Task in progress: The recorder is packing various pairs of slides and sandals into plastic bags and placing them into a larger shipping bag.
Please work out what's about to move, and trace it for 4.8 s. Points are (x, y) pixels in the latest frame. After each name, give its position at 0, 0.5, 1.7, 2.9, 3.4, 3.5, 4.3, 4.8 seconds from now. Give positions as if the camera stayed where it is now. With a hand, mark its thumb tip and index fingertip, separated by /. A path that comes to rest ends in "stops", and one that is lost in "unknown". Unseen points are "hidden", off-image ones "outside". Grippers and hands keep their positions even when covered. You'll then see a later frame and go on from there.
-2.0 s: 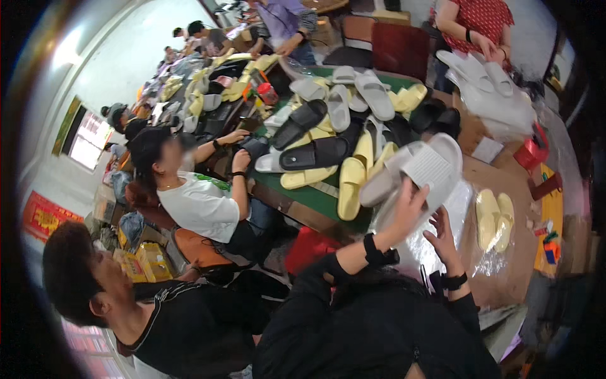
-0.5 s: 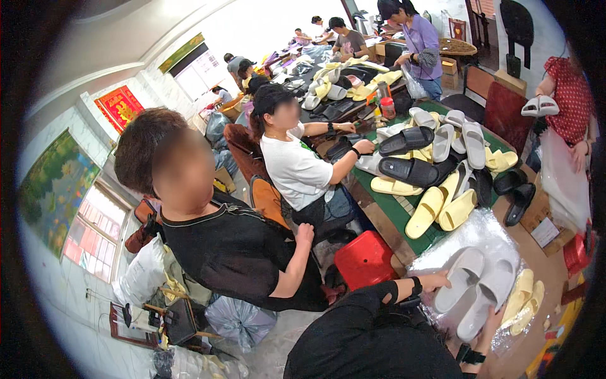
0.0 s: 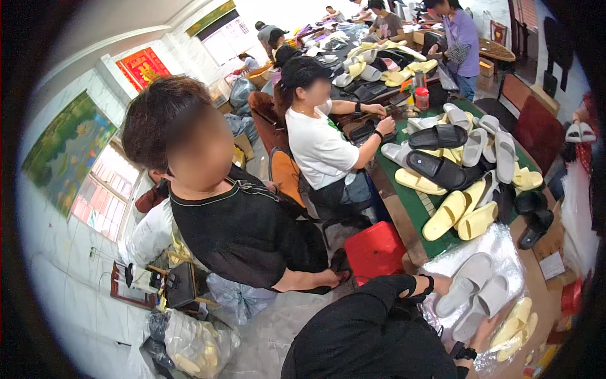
pair of gray slides: (473, 294) (476, 293) (486, 288) (464, 321) (469, 312) (472, 313) (472, 307) (484, 296)
clear plastic bag: (473, 270) (473, 270) (469, 262) (477, 266) (480, 258) (484, 257) (488, 264) (489, 270)
left hand: (444, 291)/(443, 288) (432, 302)/(435, 303) (433, 305)/(439, 303) (457, 283)/(460, 283) (468, 282)/(478, 274) (469, 283)/(480, 275) (469, 304)/(480, 302) (464, 292)/(482, 271)
right hand: (487, 317)/(496, 311) (483, 306)/(490, 302) (487, 298)/(491, 294) (468, 333)/(469, 325) (469, 325)/(474, 316) (471, 325)/(477, 316) (471, 319)/(479, 315) (480, 305)/(491, 305)

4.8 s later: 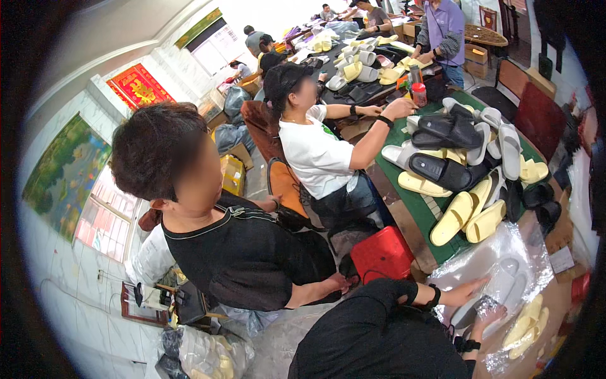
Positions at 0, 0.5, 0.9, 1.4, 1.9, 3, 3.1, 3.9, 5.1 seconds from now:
pair of gray slides: (492, 294) (481, 281) (484, 286) (486, 284) (488, 282) (495, 296) (496, 297) (490, 300) (509, 294)
clear plastic bag: (494, 280) (486, 273) (488, 283) (487, 285) (486, 286) (495, 305) (496, 306) (490, 303) (510, 295)
left hand: (471, 295)/(488, 273) (441, 290)/(454, 274) (444, 294)/(451, 283) (441, 301)/(446, 293) (441, 302)/(446, 299) (455, 334)/(458, 334) (449, 331)/(451, 331) (346, 330)/(347, 330) (378, 311)/(383, 310)
right hand: (489, 303)/(500, 302) (471, 283)/(476, 281) (460, 313)/(477, 301) (466, 318)/(481, 311) (443, 318)/(449, 310) (488, 320)/(486, 314) (485, 321)/(485, 315) (478, 325)/(479, 320) (507, 320)/(517, 306)

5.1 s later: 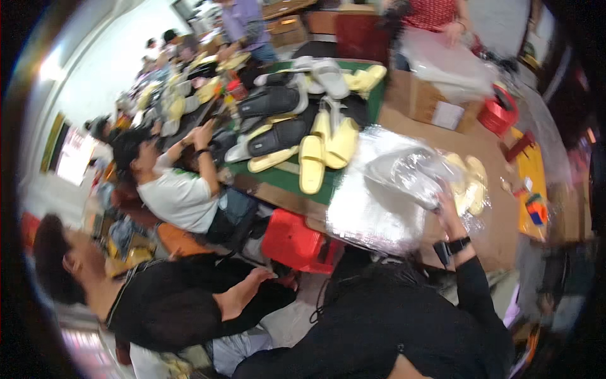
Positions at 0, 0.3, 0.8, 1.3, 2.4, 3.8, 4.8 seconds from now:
pair of gray slides: (415, 176) (463, 156) (468, 164) stops
clear plastic bag: (415, 176) (466, 158) (470, 173) stops
pair of black slides: (269, 101) (269, 101) (269, 101) (269, 101) (294, 95) (387, 196) (378, 191)
clear plastic bag: (374, 199) (374, 199) (374, 199) (374, 199) (374, 199) (374, 199) (386, 178)
left hand: (320, 276)/(324, 273) (335, 267)/(341, 263) (321, 229)/(325, 230) (319, 170)/(320, 164) (300, 84)/(298, 88) (381, 246)/(383, 240) (372, 237)/(375, 234)
right hand: (436, 195)/(436, 178) (467, 180)/(478, 165) (473, 193)/(469, 192) (413, 212)/(411, 212) (377, 231)/(377, 219) (412, 204)/(418, 189) (372, 198)/(374, 194)

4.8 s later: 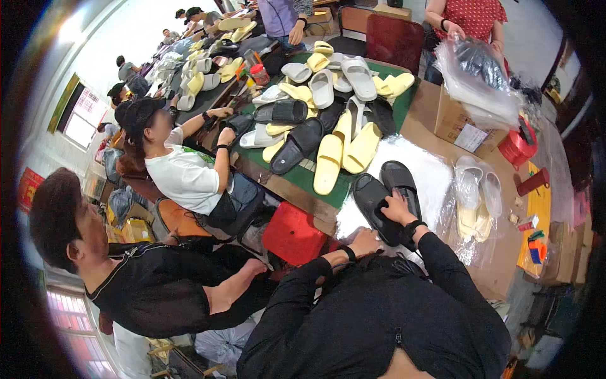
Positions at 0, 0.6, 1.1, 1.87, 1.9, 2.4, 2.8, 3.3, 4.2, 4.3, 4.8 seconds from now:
pair of black slides: (389, 202) (448, 219) (416, 271) (434, 245) (436, 243) (420, 209) (412, 198) (409, 198) (411, 195) (411, 195) (409, 189)
left hand: (376, 246)/(379, 243) (384, 247)/(397, 235) (392, 227)/(407, 209) (401, 213)/(406, 203) (403, 214)/(409, 204) (406, 229)/(415, 222) (386, 224)/(385, 202) (378, 231)/(380, 217) (380, 236)/(381, 232) stops
right hand: (382, 207)/(385, 203) (455, 227)/(452, 215) (432, 280)/(423, 273) (432, 249)/(436, 247) (431, 248)/(436, 247) (416, 219)/(423, 212) (409, 202)/(415, 204) (400, 220)/(406, 207) (397, 242)/(400, 242) (398, 242)/(402, 244) (397, 244)/(396, 231)

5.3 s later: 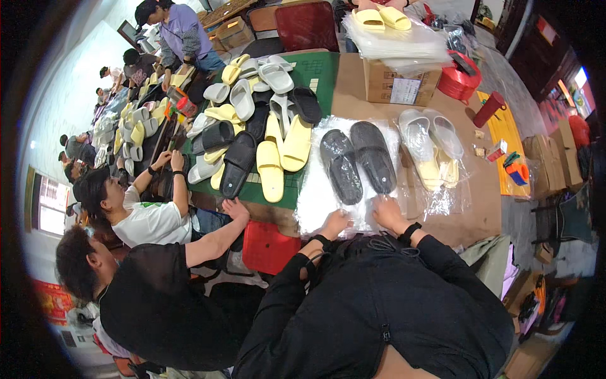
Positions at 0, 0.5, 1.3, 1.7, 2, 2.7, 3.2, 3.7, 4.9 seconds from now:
pair of black slides: (358, 162) (358, 162) (370, 174) (377, 156) (429, 119) (414, 127) stops
clear plastic bag: (356, 171) (357, 170) (371, 177) (379, 159) (429, 122) (418, 134) stops
left hand: (350, 215)/(350, 216) (351, 218)/(349, 220) (384, 226)/(388, 229) (375, 220)/(376, 227) (364, 217)/(365, 216) (349, 146)/(351, 142) (342, 152)/(343, 141) (373, 203)/(377, 187) (351, 198)/(357, 193)
right hand: (376, 211)/(376, 205) (364, 221)/(355, 209) (391, 195)/(381, 200) (386, 184)/(387, 177) (425, 147)/(425, 140) (338, 219)/(328, 205) (303, 223)/(299, 220) (321, 130)/(315, 134) (317, 158)/(316, 154)

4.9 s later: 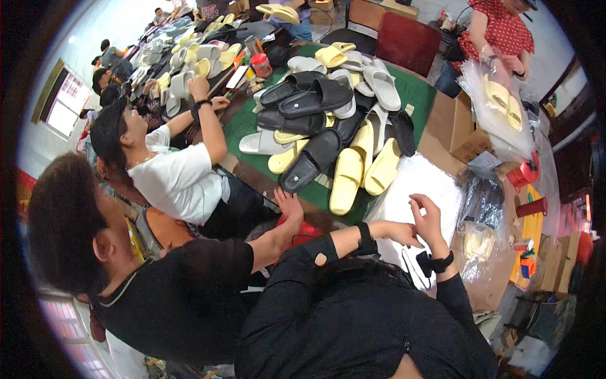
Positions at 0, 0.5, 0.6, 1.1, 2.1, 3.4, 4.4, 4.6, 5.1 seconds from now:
pair of black slides: (307, 95) (307, 95) (307, 95) (310, 91) (456, 180) (422, 218) (439, 277) (431, 283) (427, 284)
left hand: (424, 249)/(423, 242) (323, 115)/(306, 112) (295, 107)/(275, 108) (295, 99)/(296, 101) (423, 216)/(417, 185) (375, 260)/(383, 251) (398, 253)/(411, 239) (396, 254)/(408, 242) (400, 239)/(407, 231)
right hand: (414, 202)/(413, 197) (414, 232)/(414, 228) (415, 237)/(414, 232) (416, 243)/(415, 238) (451, 198)/(456, 183) (418, 234)/(421, 226) (444, 283)/(442, 278) (437, 291)/(434, 284) (432, 290)/(428, 284)

